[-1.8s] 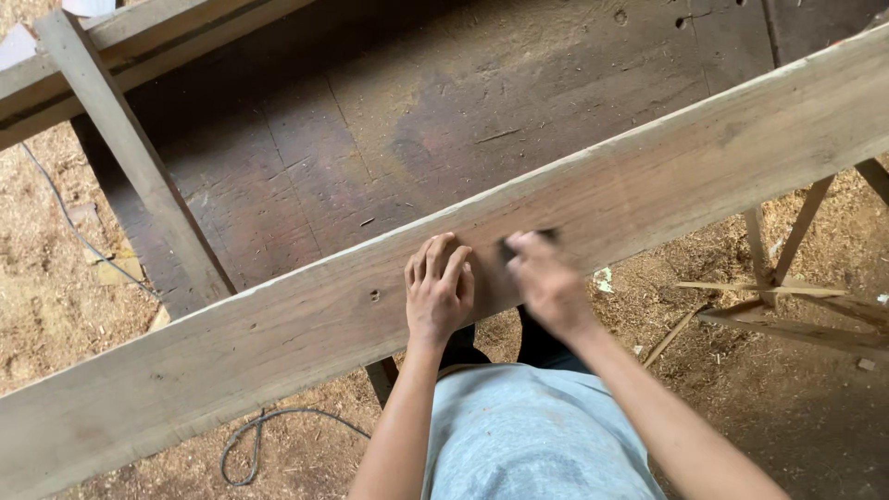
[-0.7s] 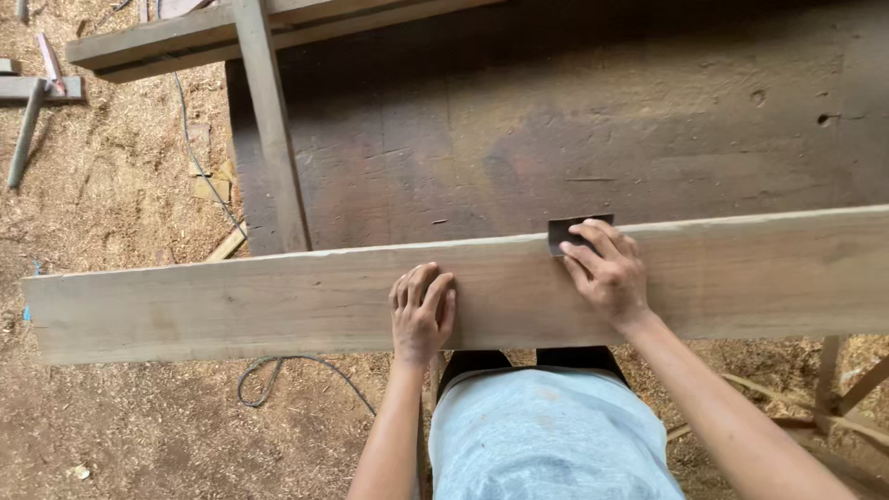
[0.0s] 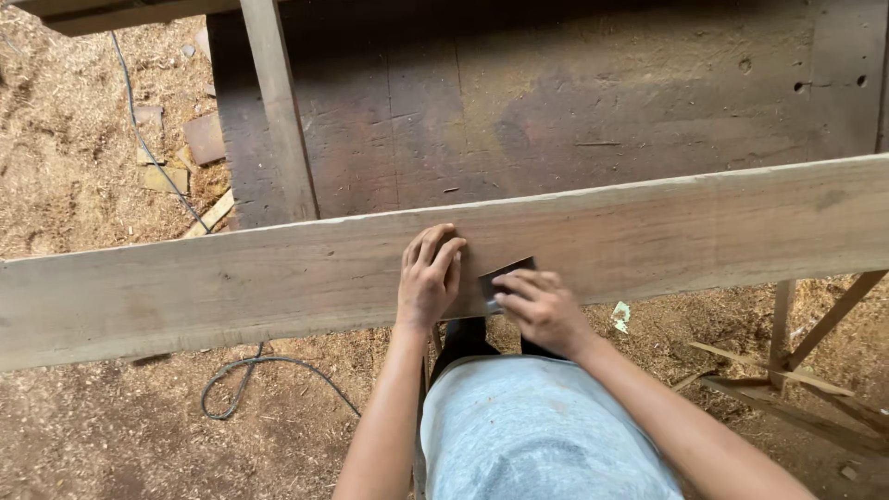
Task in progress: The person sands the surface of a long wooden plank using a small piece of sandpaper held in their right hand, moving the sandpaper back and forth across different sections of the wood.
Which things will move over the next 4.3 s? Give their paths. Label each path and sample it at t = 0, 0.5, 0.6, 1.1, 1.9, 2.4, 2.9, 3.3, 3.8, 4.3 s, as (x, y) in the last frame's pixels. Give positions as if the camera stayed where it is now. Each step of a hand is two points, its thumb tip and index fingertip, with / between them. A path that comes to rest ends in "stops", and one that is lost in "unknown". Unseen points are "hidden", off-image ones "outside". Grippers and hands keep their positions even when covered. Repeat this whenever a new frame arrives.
small dark sandpaper piece: (508, 281) (534, 300) (539, 296) (476, 304) (532, 300) (552, 293) (545, 287) (508, 273) (461, 277) (449, 236)
left hand: (454, 256)/(459, 243) (449, 254)/(452, 243) (448, 254)/(452, 243) (431, 259)/(433, 247) (428, 256)/(429, 246) (431, 255)/(433, 246) (432, 256)/(434, 246) (434, 253)/(436, 245) (420, 254)/(416, 248) (401, 251)/(395, 248)
right hand: (502, 310)/(500, 297) (522, 323)/(515, 297) (524, 317)/(520, 272) (471, 329)/(455, 285) (520, 311)/(510, 275) (530, 300)/(523, 272) (532, 305)/(547, 268) (512, 298)/(509, 289) (466, 294)/(459, 284) (461, 270)/(454, 268)

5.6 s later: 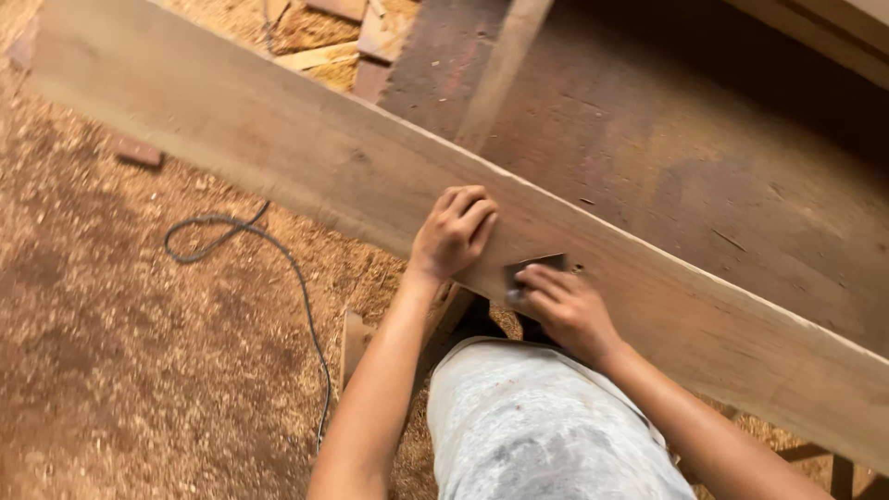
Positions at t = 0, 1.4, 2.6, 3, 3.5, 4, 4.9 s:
small dark sandpaper piece: (535, 276) (653, 300) (737, 331) (748, 329) (741, 324) (692, 324) (745, 346)
left hand: (493, 217)/(492, 208) (556, 283)/(560, 270) (652, 313)/(655, 297) (654, 312)/(658, 296) (652, 321)/(670, 296) (652, 317)/(663, 297) (661, 329)/(684, 308)
right hand: (540, 300)/(533, 292) (621, 313)/(625, 305) (710, 344)/(713, 336) (709, 334)/(708, 332) (714, 332)/(716, 327) (692, 341)/(689, 331) (721, 346)/(717, 337)

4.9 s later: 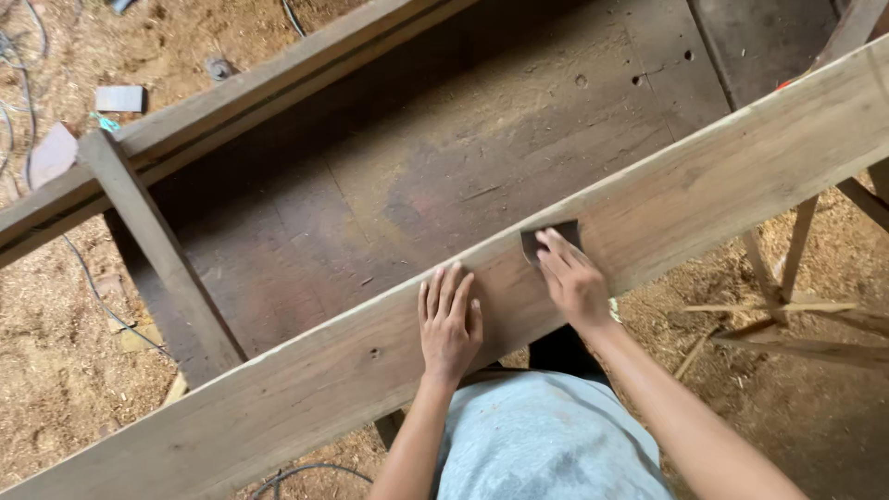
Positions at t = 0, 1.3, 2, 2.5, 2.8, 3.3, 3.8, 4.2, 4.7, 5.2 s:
small dark sandpaper piece: (550, 242) (600, 213) (684, 184) (620, 247) (696, 231) (654, 252) (689, 210) (690, 189) (736, 141) (737, 142)
left hand: (472, 301)/(467, 274) (560, 269)/(552, 235) (559, 284)/(559, 249) (546, 289)/(548, 255) (551, 293)/(551, 256) (617, 251)/(614, 217) (632, 229)/(622, 197) (641, 224)/(637, 195) (642, 221)/(640, 189) (676, 214)/(675, 179)
right hand: (531, 262)/(528, 255) (624, 216)/(612, 219) (659, 215)/(657, 214) (639, 251)/(629, 253) (669, 247)/(662, 248) (673, 251)/(666, 250) (702, 208)/(686, 206) (711, 188)/(689, 177) (733, 163)/(701, 177) (739, 157)/(719, 152)

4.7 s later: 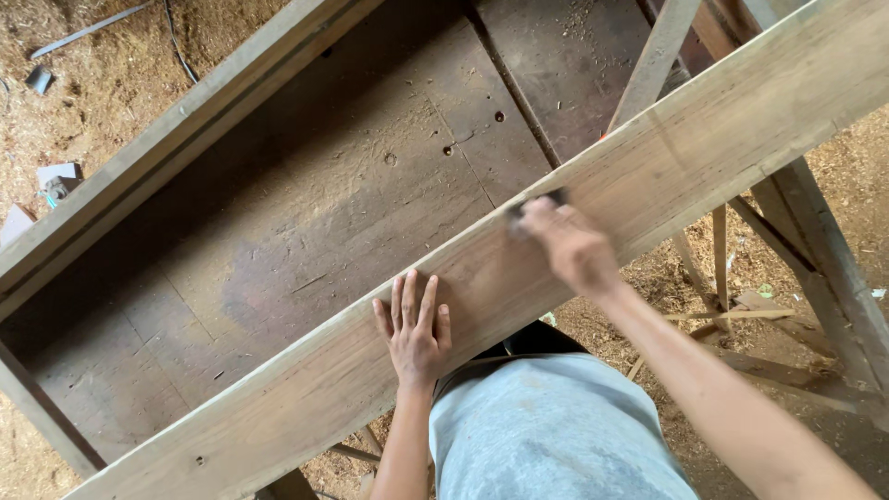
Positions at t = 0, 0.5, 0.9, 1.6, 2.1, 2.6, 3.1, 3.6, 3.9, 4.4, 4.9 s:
small dark sandpaper piece: (536, 212) (525, 221) (519, 230) (606, 172) (591, 180) (561, 222) (534, 298) (557, 292) (583, 271) (523, 264) (586, 205)
left hand: (442, 307)/(432, 278) (469, 301)/(459, 268) (471, 301)/(462, 269) (470, 306)/(462, 273) (467, 306)/(459, 274) (466, 306)/(457, 273) (462, 308)/(454, 274) (454, 304)/(446, 273) (452, 306)/(443, 275) (469, 311)/(464, 280) (534, 293)/(532, 251)
right hand: (531, 238)/(511, 250) (525, 238)/(511, 230) (531, 244)/(515, 237) (584, 192)/(572, 184) (580, 197)/(565, 191) (565, 231)/(554, 236) (555, 304)/(532, 296) (572, 299)/(553, 291) (601, 279)/(586, 274) (541, 272)/(524, 265) (600, 223)/(584, 213)

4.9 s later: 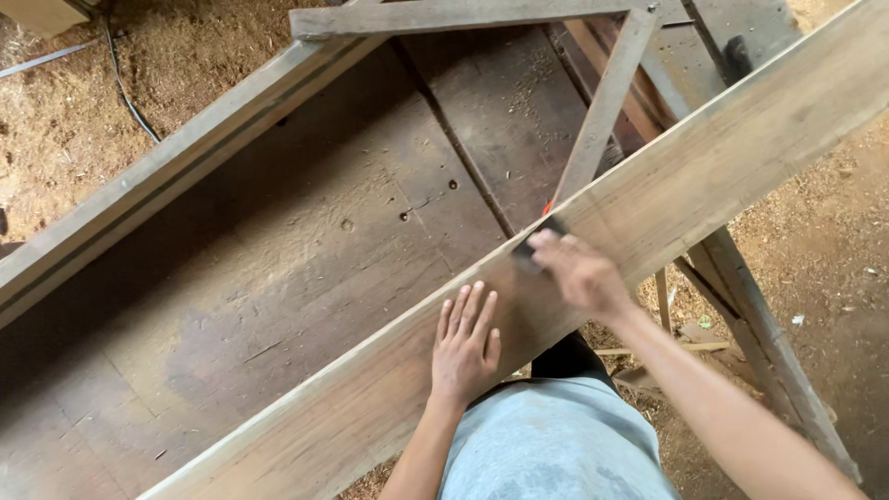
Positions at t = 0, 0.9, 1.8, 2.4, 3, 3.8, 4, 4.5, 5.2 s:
small dark sandpaper piece: (539, 244) (615, 214) (644, 200) (633, 237) (642, 225) (599, 242) (560, 270) (540, 297) (507, 340)
left hand: (495, 331)/(490, 292) (577, 262)/(572, 231) (561, 270)/(564, 240) (553, 270)/(559, 241) (567, 281)/(572, 248) (519, 299)/(522, 266) (516, 300)/(517, 270) (512, 304)/(515, 276) (449, 383)/(450, 352)
right hand: (552, 261)/(537, 252) (635, 224)/(617, 218) (641, 217)/(626, 218) (643, 245)/(627, 244) (630, 255)/(617, 243) (590, 263)/(576, 250) (568, 286)/(556, 269) (538, 318)/(531, 303) (503, 366)/(493, 348)

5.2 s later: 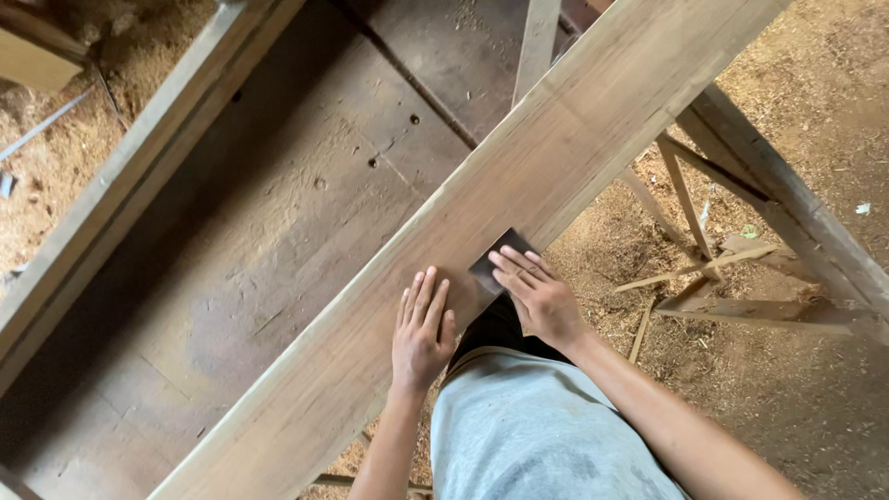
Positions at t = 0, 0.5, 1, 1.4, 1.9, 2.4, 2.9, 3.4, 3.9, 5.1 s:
small dark sandpaper piece: (503, 261) (483, 285) (503, 261) (481, 281) (399, 350) (355, 384) (351, 368) (311, 418) (270, 402) (239, 470)
left hand: (449, 311)/(444, 279) (436, 330)/(429, 298) (426, 335)/(422, 306) (420, 337)/(421, 311) (327, 413)/(321, 389) (292, 430)/(285, 409) (281, 451)/(269, 432) (269, 451)/(257, 441) (256, 459)/(243, 452) (197, 487)/(176, 478)
right hand: (503, 288)/(490, 271) (499, 292)/(481, 284) (501, 291)/(488, 278) (476, 314)/(467, 300) (414, 357)/(400, 348) (370, 399)/(353, 391) (350, 389)/(335, 380) (322, 423)/(297, 426) (296, 426)/(272, 426) (255, 471)/(234, 480)

